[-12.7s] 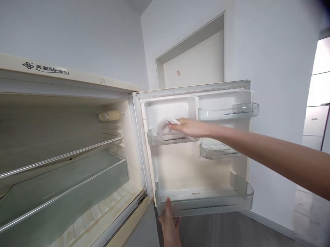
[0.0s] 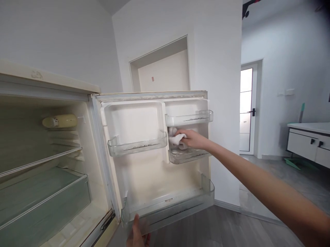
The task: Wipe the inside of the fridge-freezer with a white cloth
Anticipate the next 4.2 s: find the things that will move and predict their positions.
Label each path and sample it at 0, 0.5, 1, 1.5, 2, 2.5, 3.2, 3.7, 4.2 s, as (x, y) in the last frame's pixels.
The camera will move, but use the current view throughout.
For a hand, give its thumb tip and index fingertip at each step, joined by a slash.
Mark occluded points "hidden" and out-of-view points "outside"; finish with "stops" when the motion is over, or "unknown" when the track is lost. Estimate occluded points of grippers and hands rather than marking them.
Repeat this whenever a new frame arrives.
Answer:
white cloth: (177, 139) (181, 141) (238, 125) (205, 135) (195, 140) (178, 148) (183, 150) (206, 149) (204, 179)
right hand: (182, 140)/(176, 139) (188, 140)/(182, 137) (233, 137)/(237, 128) (210, 143)/(199, 136) (199, 145)/(195, 144) (181, 148)/(180, 150) (181, 168)/(175, 166) (202, 163)/(202, 159) (208, 176)/(209, 172)

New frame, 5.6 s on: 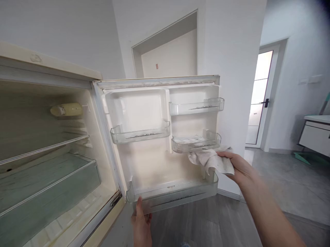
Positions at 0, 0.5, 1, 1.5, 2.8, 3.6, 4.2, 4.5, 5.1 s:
white cloth: (211, 161) (193, 162) (190, 170) (233, 161) (166, 193) (166, 214) (187, 210) (182, 195) (142, 149)
left hand: (139, 196)/(140, 199) (140, 197)/(142, 198) (139, 197)/(141, 199) (139, 197)/(141, 199) (147, 217)/(149, 219) (184, 237)/(187, 231) (152, 224)/(150, 219) unknown
right hand: (215, 154)/(212, 148) (195, 153)/(196, 148) (192, 160)/(190, 156) (232, 158)/(234, 155) (173, 187)/(171, 181) (173, 199)/(173, 206) (200, 187)/(195, 184) (189, 184)/(186, 177) (137, 158)/(128, 144)

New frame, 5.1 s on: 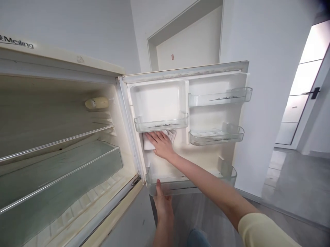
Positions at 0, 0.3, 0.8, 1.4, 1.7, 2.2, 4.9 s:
white cloth: (159, 139) (158, 142) (163, 165) (171, 139) (174, 147) (143, 148) (188, 147)
fridge door with clear shelves: (185, 133) (187, 132) (187, 132) (188, 132) (189, 132) (190, 131) (189, 127)
right hand: (154, 147)/(146, 134) (150, 152)/(145, 139) (168, 174)/(156, 170) (165, 148)/(161, 132) (168, 157)/(164, 144) (140, 141)/(136, 140) (185, 155)/(183, 144)

